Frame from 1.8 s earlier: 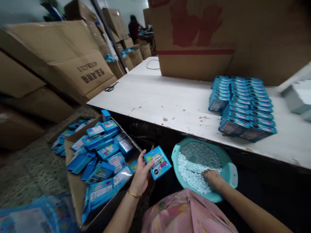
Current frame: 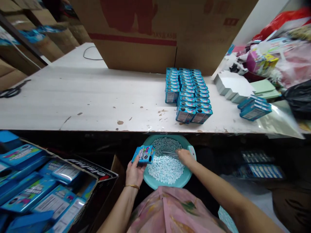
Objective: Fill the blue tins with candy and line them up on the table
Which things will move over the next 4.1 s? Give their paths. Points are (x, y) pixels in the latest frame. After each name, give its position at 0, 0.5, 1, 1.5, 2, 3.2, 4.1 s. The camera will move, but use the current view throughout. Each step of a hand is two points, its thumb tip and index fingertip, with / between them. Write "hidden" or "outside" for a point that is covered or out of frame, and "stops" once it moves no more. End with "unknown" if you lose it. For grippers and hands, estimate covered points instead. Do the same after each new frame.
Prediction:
blue candy tin: (144, 155) (144, 156) (149, 154) (143, 156) (141, 157) (147, 157) (151, 159)
narrow metal scoop: (170, 153) (167, 168) (166, 158) (167, 152) (165, 169) (171, 154) (172, 161)
left hand: (139, 156)/(139, 155) (138, 158)/(140, 156) (144, 157)/(145, 156) (137, 158)/(139, 156) (135, 161)/(137, 158) (139, 160)/(141, 160) (145, 163)/(147, 161)
right hand: (180, 155)/(176, 154) (178, 167)/(175, 170) (176, 157)/(176, 161) (179, 155)/(174, 154) (175, 168)/(171, 169) (182, 154)/(175, 153) (183, 163)/(179, 165)

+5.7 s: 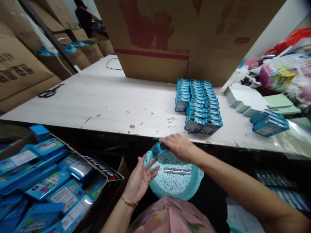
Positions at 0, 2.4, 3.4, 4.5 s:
blue candy tin: (160, 149) (179, 111) stops
blue candy tin: hidden (154, 168) (164, 160) (160, 158)
narrow metal scoop: (176, 170) hidden (179, 161) (173, 176)
left hand: (143, 160)/(149, 156) (152, 167)/(156, 164) (163, 164)/(165, 156) (159, 162)/(156, 155)

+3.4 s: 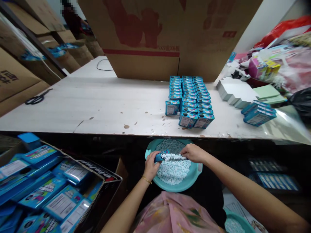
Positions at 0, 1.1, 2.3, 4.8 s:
narrow metal scoop: (174, 157) (171, 172) (180, 157) hidden
left hand: (159, 161)/(161, 153) (156, 160)/(152, 153) (155, 163)/(156, 155) (159, 165)/(154, 155)
right hand: (183, 155)/(183, 159) (180, 171)/(177, 174) (190, 158)/(186, 160) unknown

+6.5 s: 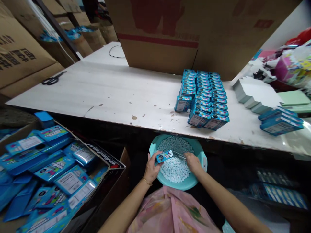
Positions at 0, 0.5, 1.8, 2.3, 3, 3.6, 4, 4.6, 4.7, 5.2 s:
blue candy tin: (164, 157) (161, 154) (161, 152) (173, 122) (181, 110) stops
blue candy tin: hidden hidden hidden hidden (67, 209) outside (129, 170) (139, 177) (143, 173) (146, 166)
narrow metal scoop: (179, 155) (176, 165) (178, 154) (183, 160) (180, 162) (175, 163) (173, 163) (183, 150) (174, 161) (172, 167)
left hand: (162, 161)/(162, 153) (162, 158)/(158, 151) (156, 156)/(159, 148) (147, 152)/(143, 142) (77, 203)/(73, 191) outside/(11, 218) (124, 175)/(127, 163) (144, 178)/(143, 167) (148, 181)/(144, 166) (144, 166)/(143, 158)
right hand: (187, 159)/(183, 158) (186, 168)/(181, 169) (178, 158)/(175, 148) (177, 124)/(176, 116) (188, 160)/(187, 162) (182, 168)/(179, 167) (182, 170)/(180, 167) (189, 159)/(186, 158) (184, 166)/(181, 167) (185, 169)/(184, 173)

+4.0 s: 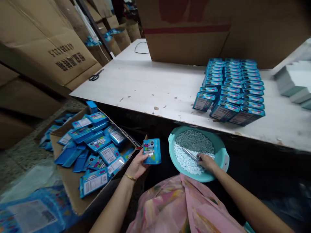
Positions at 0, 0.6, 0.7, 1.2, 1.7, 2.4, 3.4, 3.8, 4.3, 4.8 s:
blue candy tin: (152, 151) (159, 161) (163, 158) (166, 151) (184, 147) (178, 144) (183, 146) (184, 147) (179, 144) (179, 144)
narrow metal scoop: (190, 154) (201, 143) (191, 152) (189, 157) (199, 150) (199, 147) (197, 151) (197, 150) (187, 153) (194, 155)
left hand: (148, 155)/(150, 146) (163, 162)/(162, 153) (166, 165)/(163, 152) (164, 151)/(163, 144) (181, 151)/(184, 142) (176, 149)/(176, 141) (179, 151)/(183, 143) (179, 152)/(183, 143) (177, 149)/(176, 140) (177, 148)/(176, 140)
right hand: (199, 163)/(197, 159) (208, 153)/(205, 152) (201, 159)/(198, 159) (203, 162)/(201, 165) (210, 151)/(211, 157) (209, 152)/(206, 153) (209, 152)/(209, 158) (209, 151)/(208, 156) (195, 159)/(191, 158) (209, 160)/(203, 162)

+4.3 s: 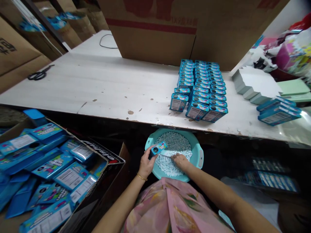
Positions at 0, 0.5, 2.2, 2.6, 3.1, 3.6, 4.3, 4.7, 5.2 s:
blue candy tin: (158, 150) (158, 149) (159, 149) (164, 151) (162, 151) (163, 149) (176, 109) stops
blue candy tin: (71, 177) (71, 177) (71, 177) (71, 177) (71, 177) (71, 177) (69, 177) (55, 178) (142, 162)
narrow metal scoop: (168, 155) (174, 157) (174, 156) (174, 153) (183, 153) (170, 156) stops
left hand: (156, 155)/(155, 146) (156, 154)/(155, 146) (157, 155)/(156, 146) (159, 158)/(162, 147) (156, 158)/(159, 147) (159, 155)/(166, 144) (72, 172)/(52, 176) (67, 173)/(53, 173) (140, 158)/(138, 155)
right hand: (176, 160)/(173, 160) (188, 160)/(183, 162) (190, 161)/(185, 165) (185, 154)/(183, 158) (194, 155)/(189, 157) (170, 151)/(159, 142) (176, 129)/(167, 122) (176, 158)/(173, 159) (178, 157)/(176, 157)

